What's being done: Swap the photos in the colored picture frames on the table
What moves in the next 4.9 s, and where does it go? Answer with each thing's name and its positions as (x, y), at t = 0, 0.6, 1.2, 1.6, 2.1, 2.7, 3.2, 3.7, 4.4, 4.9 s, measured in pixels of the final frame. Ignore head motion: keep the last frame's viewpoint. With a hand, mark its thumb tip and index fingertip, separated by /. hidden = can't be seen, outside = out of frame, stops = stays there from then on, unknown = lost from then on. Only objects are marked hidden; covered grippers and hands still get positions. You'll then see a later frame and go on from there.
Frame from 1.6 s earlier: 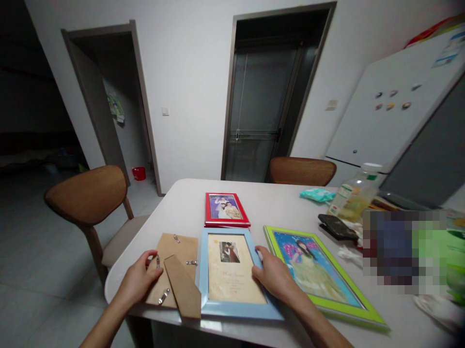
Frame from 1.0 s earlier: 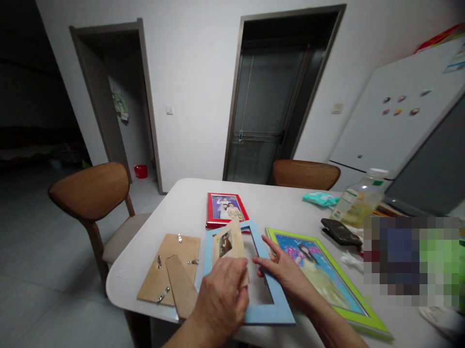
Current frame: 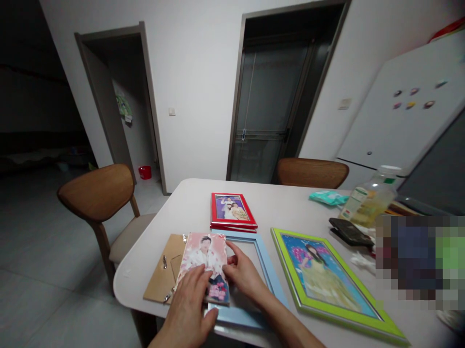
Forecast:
pink portrait photo with cream back: (206, 266) (238, 265) (243, 270) (242, 272) (244, 274) hidden hidden hidden hidden hidden
brown backing board with stand: (169, 270) (169, 270) (169, 270) (169, 270) (172, 277) (231, 268) (242, 267) stops
left hand: (206, 305)/(211, 273) (222, 273)/(217, 253) (231, 311)/(235, 289) (222, 310)/(228, 285) (161, 316)/(166, 288) (222, 307)/(225, 274) (233, 308)/(235, 286) (227, 290)/(233, 285) (236, 325)/(231, 291) (236, 324)/(230, 296)
right hand: (226, 265)/(225, 241) (253, 256)/(258, 242) (256, 256)/(252, 244) (254, 262)/(248, 256) (179, 316)/(179, 283) (260, 299)/(249, 275) (271, 306)/(260, 284) (264, 300)/(255, 282) (260, 262)/(253, 260) (262, 262)/(256, 265)

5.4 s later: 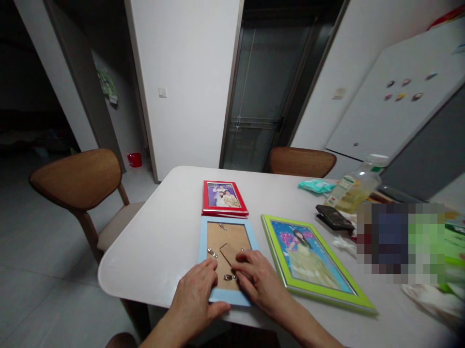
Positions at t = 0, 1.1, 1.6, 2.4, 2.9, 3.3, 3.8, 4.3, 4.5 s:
light blue picture frame: (232, 259) (230, 258) (232, 261) (230, 259) (258, 238) (322, 251) (312, 256) stops
pink portrait photo with cream back: hidden hidden hidden hidden (261, 233) (319, 248) (309, 253) (312, 256) (312, 256)
brown backing board with stand: (230, 255) (230, 255) (230, 255) (229, 256) (221, 227) hidden hidden hidden hidden
left hand: (223, 308)/(220, 286) (225, 312)/(219, 290) (226, 314)/(217, 290) (224, 302)/(216, 282) (261, 271)/(244, 245) (297, 283)/(292, 260) (267, 279)/(261, 252) (215, 241)/(209, 233) (205, 234)/(203, 232)
right hand: (241, 270)/(233, 266) (215, 257)/(211, 259) (218, 241)/(213, 241) (245, 217)/(242, 217) (273, 241)/(274, 229) (335, 240)/(328, 227) (331, 245)/(330, 232) (220, 215)/(216, 205) (215, 222)/(212, 217)

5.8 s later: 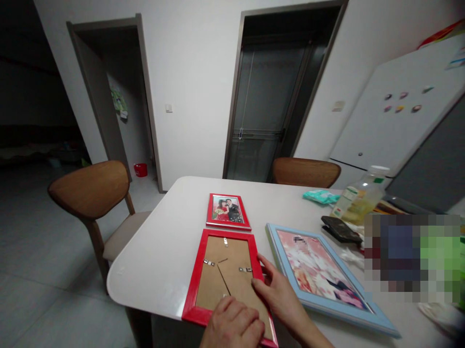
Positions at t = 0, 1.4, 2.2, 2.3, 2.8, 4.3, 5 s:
red picture frame: (228, 282) (224, 275) (226, 274) (227, 274) (227, 275) (234, 273) (233, 271)
purple wedding photo with cream back: hidden hidden hidden hidden hidden (231, 266) (193, 260)
brown backing board with stand: (228, 276) (226, 272) (226, 272) (226, 272) (226, 270) (158, 263) (158, 263)
left hand: (266, 336)/(264, 325) (223, 334)/(214, 313) (226, 335)/(217, 313) (228, 335)/(217, 313) (223, 332)/(220, 301) (221, 306)/(219, 269) (171, 275)/(166, 257)
right hand: (253, 275)/(255, 251) (224, 293)/(219, 297) (224, 245)/(222, 243) (223, 244)/(221, 240) (234, 285)/(228, 268) (252, 255)/(257, 235) (256, 260)/(252, 244)

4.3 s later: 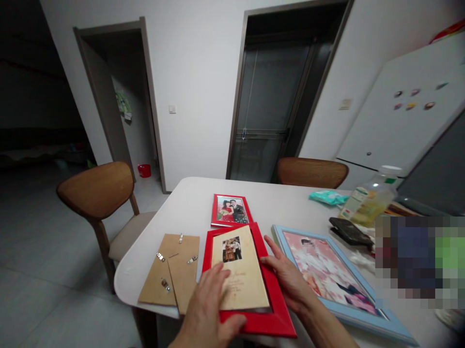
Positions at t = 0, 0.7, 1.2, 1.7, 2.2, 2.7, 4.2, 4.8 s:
red picture frame: (243, 276) (241, 273) (240, 273) (240, 273) (240, 273) (240, 273) (240, 273) (237, 268)
purple wedding photo with cream back: (238, 268) (199, 261) (204, 264) (196, 243) (244, 269) (239, 269) hidden hidden
brown backing board with stand: (172, 271) (172, 271) (172, 271) (172, 271) (172, 271) (172, 271) (226, 271) (235, 263)
left hand: (229, 308)/(225, 271) (178, 276)/(172, 258) (189, 290)/(191, 267) (192, 257)/(191, 240) (218, 287)/(217, 262) (228, 309)/(231, 286) (216, 302)/(215, 280) (236, 325)/(229, 290)
right hand: (259, 257)/(263, 237) (262, 262)/(258, 245) (244, 260)/(241, 244) (217, 249)/(219, 233) (260, 257)/(252, 239) (254, 255)/(250, 250) (249, 299)/(234, 269) (255, 292)/(244, 275)

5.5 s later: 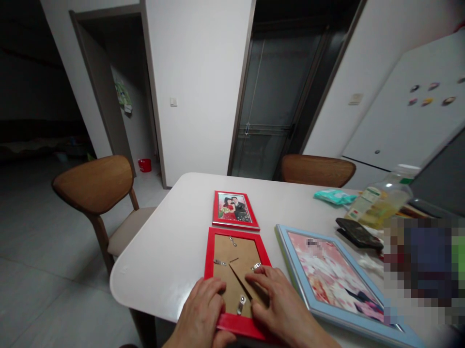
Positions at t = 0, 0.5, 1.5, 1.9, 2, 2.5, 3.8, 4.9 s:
red picture frame: (241, 278) (232, 273) (236, 280) (235, 289) (232, 280) (230, 278) (226, 276) (230, 276)
brown backing board with stand: (239, 274) (231, 268) (239, 266) (250, 275) (247, 277) (230, 272) stops
left hand: (234, 332)/(227, 309) (229, 331)/(224, 313) (219, 339)/(214, 306) (220, 345)/(213, 319) (219, 341)/(214, 315) (204, 331)/(208, 318) (219, 335)/(218, 314) (220, 336)/(218, 310)
right hand: (257, 298)/(243, 277) (248, 292)/(237, 275) (261, 275)/(248, 254) (272, 288)/(257, 266) (271, 291)/(256, 270) (245, 284)/(236, 273) (233, 294)/(225, 286) (247, 264)/(243, 268)

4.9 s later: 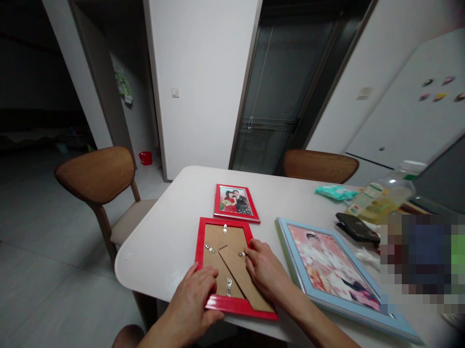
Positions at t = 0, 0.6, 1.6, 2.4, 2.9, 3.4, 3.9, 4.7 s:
light blue picture frame: (337, 273) (337, 273) (337, 273) (337, 273) (337, 273) (337, 273) (276, 226) (278, 231)
red picture frame: (232, 265) (229, 265) (230, 265) (267, 242) (343, 257) (337, 260) (317, 232) (321, 237)
purple wedding photo with cream back: hidden hidden hidden hidden (342, 253) (336, 256) (317, 229) (319, 234)
brown backing board with stand: (230, 261) (230, 261) (230, 261) (244, 228) hidden hidden hidden hidden
red picture frame: (236, 202) (236, 202) (236, 202) (236, 202) (236, 202) (236, 202) (235, 200) (229, 259)
lime green picture frame: (287, 256) (287, 256) (287, 256) hidden hidden hidden (308, 264) (317, 271)
left hand: (220, 320)/(219, 297) (219, 319)/(217, 303) (218, 319)/(218, 301) (260, 297)/(235, 260) (322, 290)/(300, 254) (300, 296)/(299, 250) (255, 233)/(250, 211) (242, 298)/(249, 294)
right hand: (247, 255)/(243, 259) (214, 249)/(212, 255) (223, 227)/(223, 228) (262, 251)/(248, 242) (362, 252)/(350, 235) (372, 277)/(363, 260) (344, 244)/(339, 229) (264, 263)/(259, 247)

